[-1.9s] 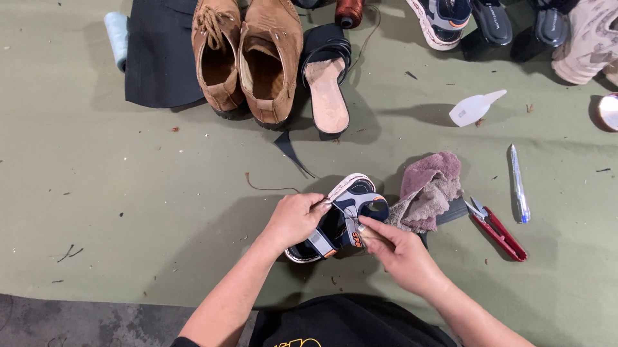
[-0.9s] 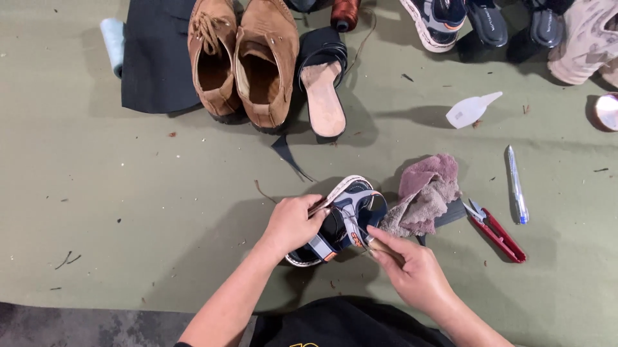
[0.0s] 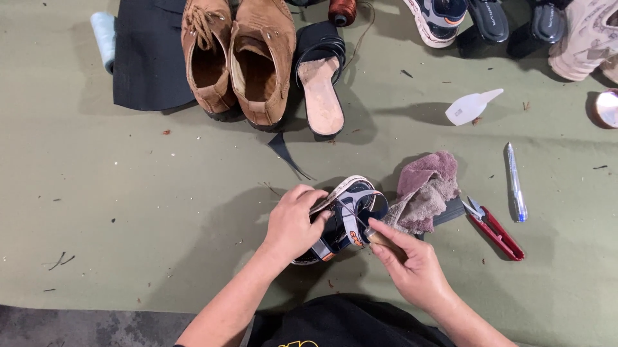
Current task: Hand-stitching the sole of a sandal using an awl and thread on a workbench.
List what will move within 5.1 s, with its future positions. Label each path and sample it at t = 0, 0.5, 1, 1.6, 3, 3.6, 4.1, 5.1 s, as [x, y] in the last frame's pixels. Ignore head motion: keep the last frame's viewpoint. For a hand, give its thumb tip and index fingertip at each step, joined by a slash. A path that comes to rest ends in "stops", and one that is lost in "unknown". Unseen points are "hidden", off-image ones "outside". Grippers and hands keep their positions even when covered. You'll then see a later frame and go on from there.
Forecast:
wooden-handled awl: [378, 238] [371, 235] [370, 234] [372, 234] [379, 234] [444, 225] [447, 233] [447, 233]
brown stitching thread: [350, 212] [340, 202] [339, 202] [339, 203] [339, 204] [333, 201] [336, 204] [344, 219]
left hand: [325, 214]/[325, 196] [331, 199]/[334, 197] [331, 200]/[333, 198] [331, 199]/[333, 199] [332, 206]/[327, 208] [326, 197]/[322, 206] [319, 204]/[334, 202] [329, 205]/[331, 201]
right hand: [375, 248]/[371, 222] [369, 245]/[365, 219] [369, 244]/[363, 218] [369, 245]/[364, 219] [376, 241]/[370, 216] [440, 234]/[438, 203] [339, 267]/[348, 248] [369, 241]/[368, 252]

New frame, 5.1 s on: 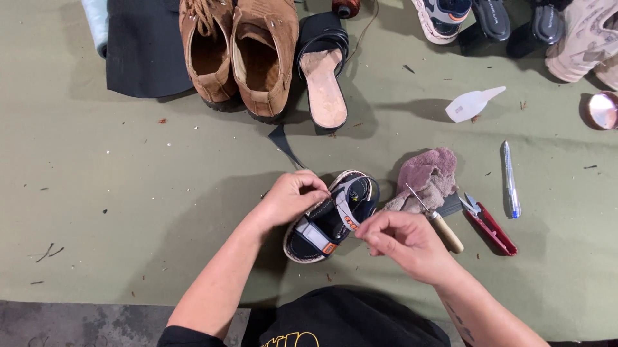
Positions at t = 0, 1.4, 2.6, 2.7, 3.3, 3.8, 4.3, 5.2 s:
navy and grey child's sandal: [330, 218] [338, 227] [361, 226] [359, 225] [363, 229] [363, 224] [355, 221] [359, 221]
brown stitching thread: [343, 212] [402, 218] [349, 209] [344, 201] [349, 208] [340, 198] [326, 201] [313, 177]
left hand: [327, 198]/[329, 194] [332, 222]/[323, 212] [332, 203]/[327, 214] [331, 194]/[332, 203] [317, 183]/[320, 195] [325, 181]/[327, 194] [290, 165]/[293, 178] [344, 193]/[343, 202]
right hand: [369, 234]/[368, 245] [508, 212]/[488, 211] [376, 216]/[379, 193] [374, 218]/[376, 202] [389, 214]/[390, 211] [370, 200]/[372, 206] [364, 201]/[368, 208] [365, 206]/[365, 209]

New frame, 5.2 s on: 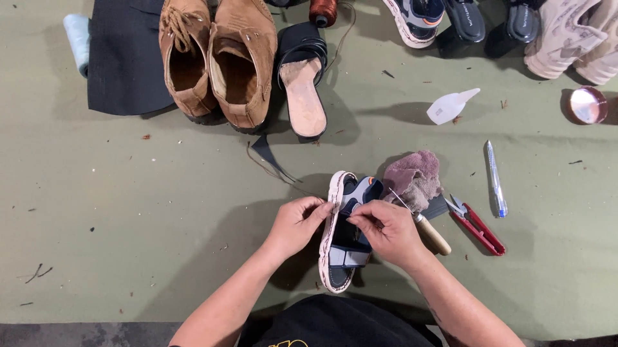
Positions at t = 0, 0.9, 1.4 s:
brown stitching thread: [299, 188] [297, 181] [290, 179]
left hand: [331, 203]/[331, 212] [321, 195]/[324, 203] [315, 190]/[314, 207]

